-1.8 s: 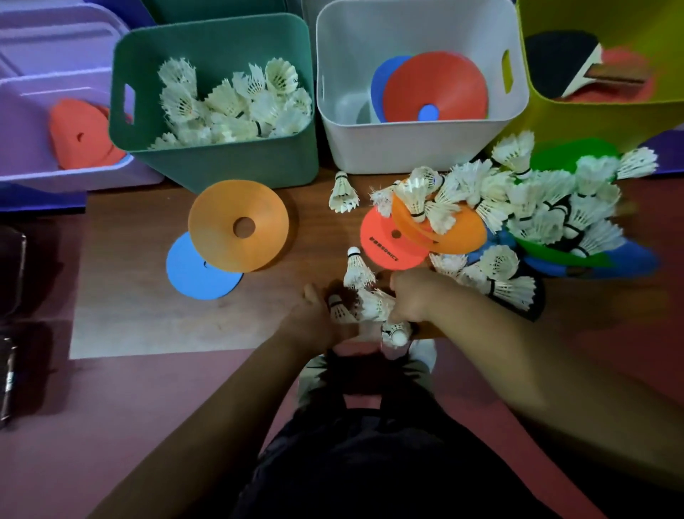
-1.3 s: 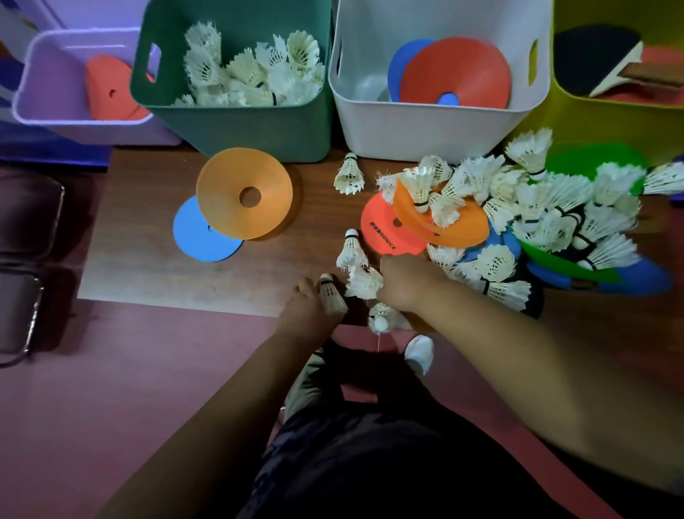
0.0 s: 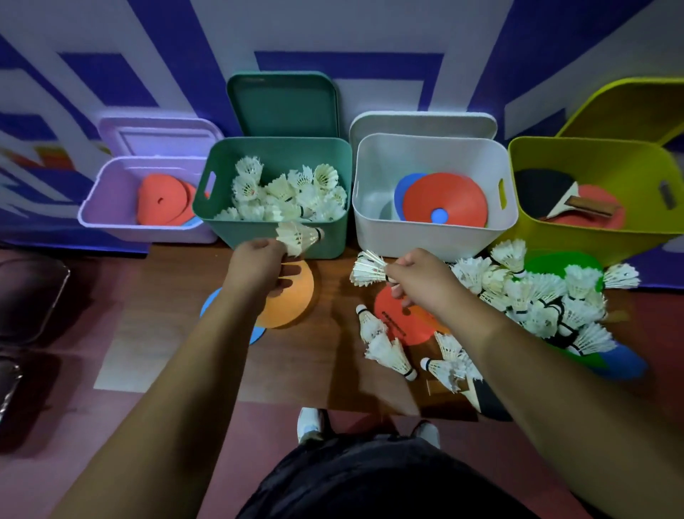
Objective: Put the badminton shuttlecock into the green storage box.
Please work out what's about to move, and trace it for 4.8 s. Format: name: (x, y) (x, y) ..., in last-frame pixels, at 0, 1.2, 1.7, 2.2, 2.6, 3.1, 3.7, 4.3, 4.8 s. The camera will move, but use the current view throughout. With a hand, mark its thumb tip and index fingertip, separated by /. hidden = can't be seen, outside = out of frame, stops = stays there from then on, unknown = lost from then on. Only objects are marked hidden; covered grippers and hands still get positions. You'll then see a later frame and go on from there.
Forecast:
white feather shuttlecock: (379, 348) (379, 348) (379, 348) (379, 348) (386, 344) (351, 306) (249, 242) hidden hidden
white feather shuttlecock: (440, 371) (440, 371) (440, 371) (440, 371) (435, 369) (403, 309) (330, 196) hidden hidden
left hand: (279, 249)/(291, 249) (193, 276)/(204, 280) (335, 308)/(338, 311) (379, 360)/(360, 353) (377, 336)/(375, 344) (344, 306)/(338, 316) (232, 240)/(228, 254) (209, 178)/(207, 198) (262, 244)/(270, 253)
right hand: (390, 268)/(392, 274) (293, 253)/(296, 256) (406, 283)/(402, 285) (459, 359)/(483, 374) (446, 371)/(459, 390) (436, 312)/(435, 324) (331, 193)/(339, 207) (306, 228)/(302, 238) (345, 253)/(339, 261)

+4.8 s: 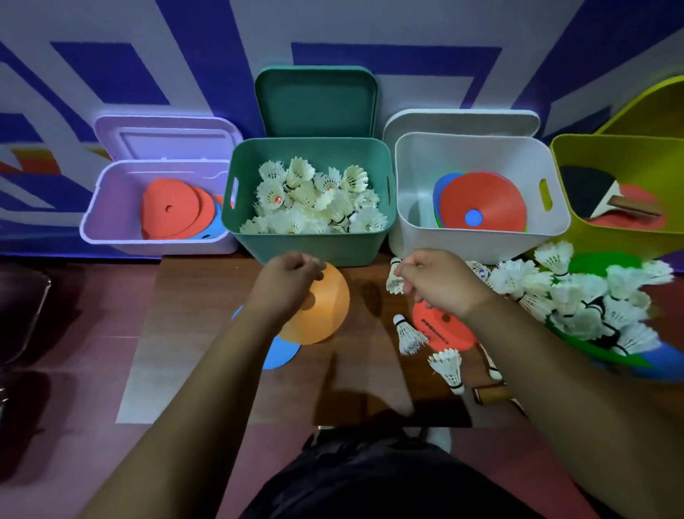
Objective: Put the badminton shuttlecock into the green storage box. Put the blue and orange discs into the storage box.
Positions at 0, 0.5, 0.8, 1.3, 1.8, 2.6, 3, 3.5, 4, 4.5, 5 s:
white feather shuttlecock: (408, 336) (408, 336) (408, 336) (405, 340) (383, 314) (308, 234) (296, 163) hidden hidden hidden hidden
white feather shuttlecock: (448, 369) (448, 369) (447, 369) (448, 374) (437, 340) hidden hidden hidden hidden hidden hidden
left hand: (314, 262)/(323, 272) (405, 334)/(418, 335) (425, 361)/(421, 323) (412, 371)/(408, 361) (390, 335)/(396, 338) (304, 246)/(303, 249) (277, 166)/(283, 154) (343, 224)/(354, 219) (344, 325)/(330, 308) (322, 339)/(317, 326) (250, 353)/(249, 340)
right hand: (405, 269)/(399, 278) (474, 322)/(468, 330) (456, 368)/(445, 342) (472, 381)/(465, 374) (463, 340)/(456, 340) (400, 185)/(390, 177) (411, 204)/(399, 206) (446, 231)/(434, 235) (453, 307)/(444, 314) (383, 322)/(377, 329) (344, 303)/(345, 304)

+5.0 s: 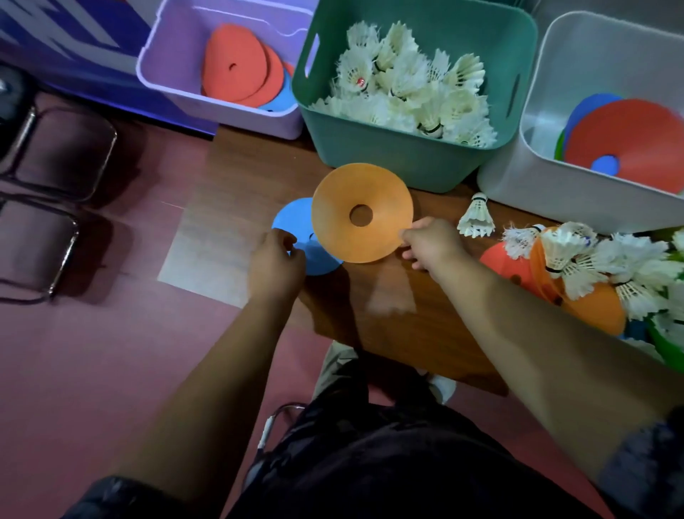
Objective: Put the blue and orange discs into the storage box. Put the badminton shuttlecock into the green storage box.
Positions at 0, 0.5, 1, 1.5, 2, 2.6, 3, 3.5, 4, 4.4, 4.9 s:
orange cone disc: (362, 213) (366, 224) (368, 223) (353, 209) (373, 110) (510, 106) outside (626, 152) stops
flat blue disc: (306, 235) (304, 236) (303, 236) (280, 228) (212, 48) (265, 91) stops
white feather shuttlecock: (477, 217) (477, 217) (477, 217) (477, 217) (477, 217) (477, 217) (477, 217) (477, 217) (485, 217) (473, 241) (478, 162)
white feather shuttlecock: (558, 249) (558, 249) (558, 249) (558, 249) (558, 249) (558, 249) (558, 249) (558, 249) (553, 251) (538, 248) (515, 200)
left hand: (291, 253)/(292, 240) (303, 254)/(262, 248) (296, 251)/(272, 247) (257, 226)/(260, 233) (156, 47)/(158, 47) (338, 191)/(344, 196) (421, 190)/(421, 193) (449, 238)/(460, 245) (470, 265)/(482, 231) (479, 262)/(470, 250) (494, 170)/(477, 183)
right hand: (404, 230)/(405, 231) (408, 242)/(405, 246) (411, 239)/(407, 243) (404, 219)/(412, 227) (453, 113)/(454, 123) (620, 135)/(598, 147) outside (664, 241)/(642, 238) (602, 274)/(596, 246) (586, 268)/(573, 251) (578, 222)/(580, 223)

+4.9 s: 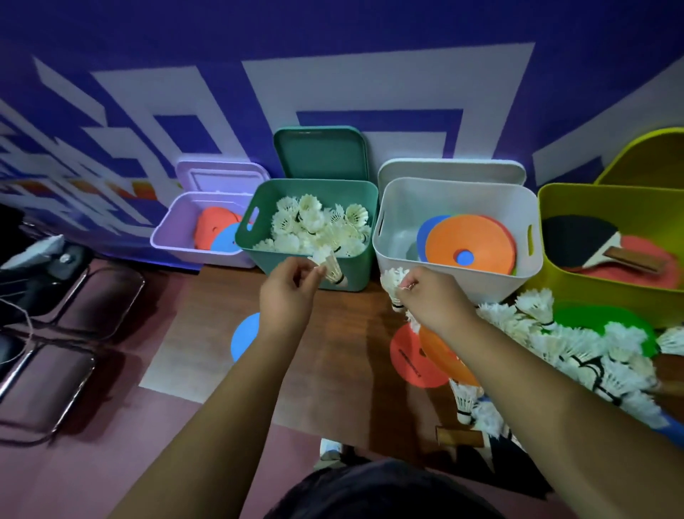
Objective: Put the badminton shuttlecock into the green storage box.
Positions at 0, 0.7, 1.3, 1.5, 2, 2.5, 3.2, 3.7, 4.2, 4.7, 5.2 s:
white feather shuttlecock: (394, 287) (383, 261) (350, 213) (355, 208) stops
white feather shuttlecock: (414, 320) (414, 320) (414, 320) (414, 320) (414, 320) (417, 316) (412, 316) (357, 319) (304, 306) (257, 284) (248, 207)
white feather shuttlecock: (461, 342) (461, 342) (461, 342) (461, 342) (461, 342) (461, 342) (471, 331) (423, 328) (346, 239) (290, 222) hidden
left hand: (321, 268)/(314, 276) (300, 256)/(307, 257) (259, 268)/(266, 272) (269, 278)/(274, 283) (349, 310)/(351, 317) (413, 327)/(413, 320) (413, 314)/(416, 315) (353, 321)/(346, 320) (290, 305)/(283, 301) (235, 279)/(231, 277) (236, 212)/(232, 202)
right hand: (403, 293)/(404, 293) (378, 258)/(376, 256) (332, 222)/(336, 211) (349, 246)/(344, 239) (442, 304)/(436, 302) (508, 357)/(500, 351) (479, 354)/(475, 363) (444, 322)/(427, 314) (362, 234)/(353, 227) (283, 234)/(275, 229) (306, 246)/(294, 242)

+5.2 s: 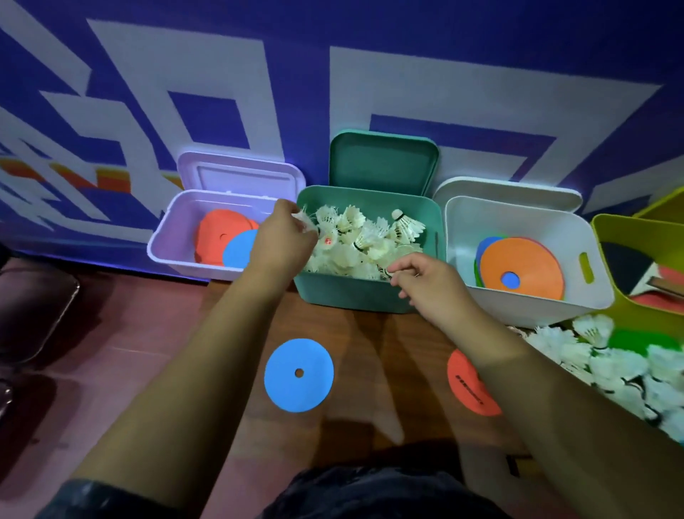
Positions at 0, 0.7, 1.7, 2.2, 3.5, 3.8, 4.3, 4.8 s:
white feather shuttlecock: hidden hidden (514, 334) (516, 340) (383, 285) (361, 260) (370, 238) hidden
white feather shuttlecock: hidden hidden (649, 394) (616, 376) (460, 226) (416, 206) hidden hidden
left hand: (309, 231)/(298, 217) (414, 317)/(421, 314) (552, 373)/(556, 352) (539, 367)/(534, 369) (393, 288)/(391, 291) (365, 262)/(362, 264) (371, 245)/(370, 222) (443, 301)/(461, 301)
right hand: (401, 277)/(389, 272) (494, 317)/(482, 310) (652, 404)/(645, 381) (630, 385)/(616, 366) (475, 233)/(467, 235) (429, 222)/(427, 193) (461, 257)/(449, 255) (531, 292)/(517, 294)

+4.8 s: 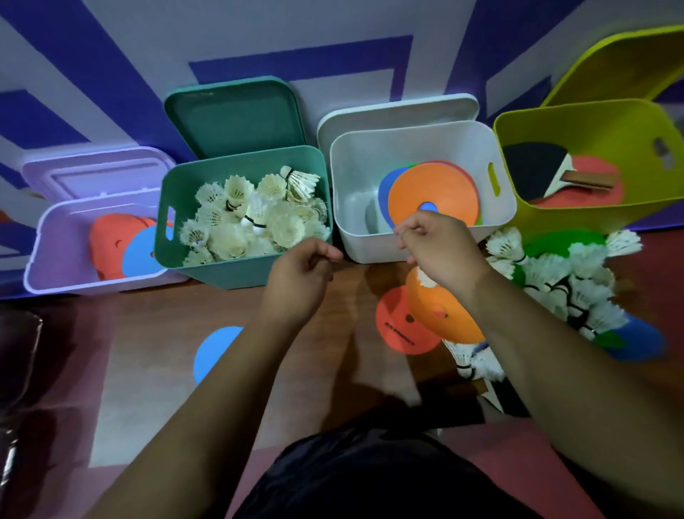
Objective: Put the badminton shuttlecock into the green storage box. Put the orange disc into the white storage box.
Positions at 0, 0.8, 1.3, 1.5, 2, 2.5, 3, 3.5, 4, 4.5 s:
orange cone disc: (445, 306) (437, 305) (425, 299) (412, 304) (372, 303) (359, 236) (444, 177) (438, 196) stops
orange cone disc: hidden (466, 331) (460, 321) (453, 320) (438, 308) (460, 200) (466, 220) hidden hidden hidden
white feather shuttlecock: (426, 277) (426, 277) (426, 277) (426, 277) (426, 277) (426, 277) (426, 277) (426, 277) (402, 279) (370, 286)
white feather shuttlecock: hidden (454, 277) (454, 277) (454, 277) (454, 277) (454, 277) (454, 277) (454, 277) (449, 280) (410, 284)
left hand: (319, 265)/(336, 261) (410, 314)/(405, 315) (398, 310)/(409, 317) (394, 319)/(405, 331) (326, 314)/(330, 323) (306, 265)/(312, 266) (396, 227)/(399, 213) (412, 286)/(409, 291) (409, 293)/(408, 295) (371, 291)/(372, 307)
right hand: (409, 230)/(397, 236) (503, 328)/(499, 331) (490, 333)/(485, 330) (479, 338)/(467, 337) (478, 284)/(475, 297) (510, 197)/(504, 208) (528, 250)/(517, 254) (507, 274)/(496, 274) (465, 286)/(459, 274) (424, 283)/(423, 285)

